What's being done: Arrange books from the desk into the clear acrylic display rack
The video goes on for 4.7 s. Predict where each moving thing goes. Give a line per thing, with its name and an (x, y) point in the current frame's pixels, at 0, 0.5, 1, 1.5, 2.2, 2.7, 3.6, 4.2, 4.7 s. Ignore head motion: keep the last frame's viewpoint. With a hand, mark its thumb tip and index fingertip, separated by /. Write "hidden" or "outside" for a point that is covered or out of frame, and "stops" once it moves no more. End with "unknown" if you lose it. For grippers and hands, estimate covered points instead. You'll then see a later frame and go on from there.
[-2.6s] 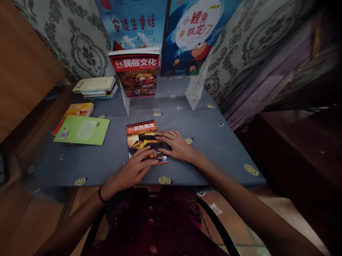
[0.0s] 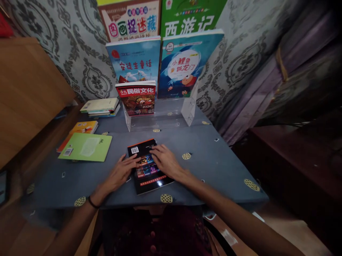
left hand: (131, 167)/(140, 167) (131, 167)/(141, 167) (130, 166)/(139, 165) (147, 155)/(152, 151) (151, 182)/(166, 183) (137, 167)/(144, 160) (135, 168)/(142, 161) (129, 178)/(147, 178) (131, 175)/(144, 174)
right hand: (153, 155)/(147, 153) (139, 154)/(133, 149) (161, 145)/(151, 141) (161, 145)/(151, 142) (161, 146)/(151, 143) (140, 171)/(136, 169) (164, 203)/(150, 191) (164, 192)/(152, 183) (163, 192)/(153, 180)

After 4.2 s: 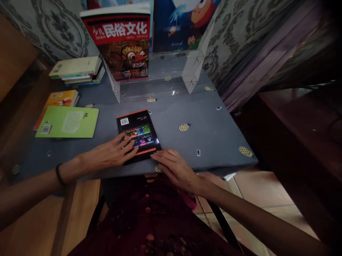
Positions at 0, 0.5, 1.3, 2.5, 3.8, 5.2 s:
red and black Great Wall book (名胜典故): (138, 135) (140, 134) (136, 123) (121, 82) (121, 41) (125, 54)
left hand: (123, 153)/(141, 151) (124, 149)/(138, 148) (117, 119)/(115, 120) (92, 45)/(100, 60) (86, 14)/(88, 27) (95, 36)/(100, 40)
right hand: (160, 164)/(147, 156) (159, 164)/(148, 154) (150, 130)/(147, 127) (132, 65)/(137, 69) (137, 29)/(136, 26) (145, 51)/(147, 55)

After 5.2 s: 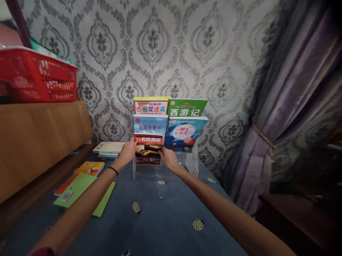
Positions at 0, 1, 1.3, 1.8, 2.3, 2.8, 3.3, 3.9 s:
left hand: (135, 142)/(137, 143) (135, 142)/(134, 143) (136, 142)/(135, 143) (136, 142)/(135, 143) (136, 142)/(136, 142) (136, 141)/(136, 142) (136, 142)/(141, 132) (136, 141)/(143, 133)
right hand: (160, 151)/(161, 153) (161, 143)/(161, 138) (161, 142)/(160, 138) (161, 140)/(160, 139) (161, 140)/(161, 140) (161, 139)/(160, 141) (161, 139)/(161, 141) (153, 146)/(148, 142)

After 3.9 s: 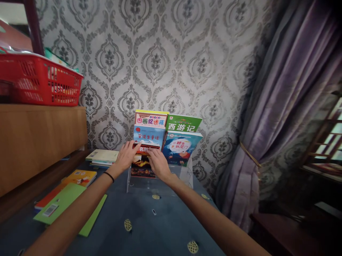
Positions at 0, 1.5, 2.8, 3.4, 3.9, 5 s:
light green book with guitar-playing boy on cover: (71, 207) (74, 206) (112, 239) (113, 245) stops
left hand: (133, 151)/(140, 144) (73, 231)/(85, 212) (104, 214)/(102, 220) (105, 215)/(113, 210) (102, 217)/(112, 209) (95, 217)/(105, 199)
right hand: (150, 158)/(145, 153) (150, 156)/(144, 155) (149, 156)/(144, 155) (150, 159)/(144, 158) (151, 166)/(142, 162) (109, 221)/(100, 214)

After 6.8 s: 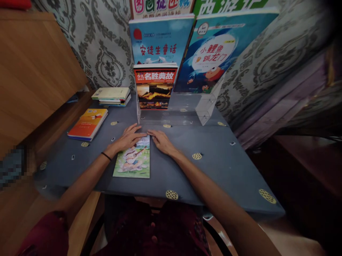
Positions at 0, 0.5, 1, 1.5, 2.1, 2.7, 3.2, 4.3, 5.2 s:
left hand: (139, 138)/(145, 135) (143, 148)/(150, 146) (144, 167)/(152, 164) (141, 176)/(151, 174) (120, 138)/(125, 128) (120, 138)/(124, 129) (120, 138)/(125, 130) (124, 146)/(125, 137) (132, 144)/(126, 149)
right hand: (153, 137)/(145, 132) (152, 138)/(145, 132) (152, 138)/(145, 132) (151, 139)/(145, 134) (132, 142)/(126, 143) (123, 158)/(114, 160) (122, 191)/(108, 187) (145, 193)/(133, 186) (147, 189)/(139, 187)

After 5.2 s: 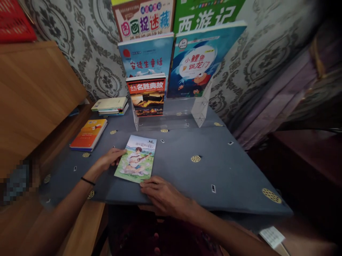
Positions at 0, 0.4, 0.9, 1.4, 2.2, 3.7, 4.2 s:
light green book with guitar-playing boy on cover: (137, 158) (138, 128) (151, 168) (152, 169) stops
left hand: (131, 151)/(125, 157) (125, 139)/(127, 138) (134, 174)/(143, 169) (131, 184)/(139, 173) (131, 175)/(134, 168) (137, 149)/(143, 143) (148, 160)/(149, 145)
right hand: (147, 196)/(139, 195) (153, 184)/(145, 173) (171, 159)/(166, 155) (130, 168)/(124, 166) (141, 152)/(135, 148) (156, 153)/(147, 149) (161, 140)/(160, 134)

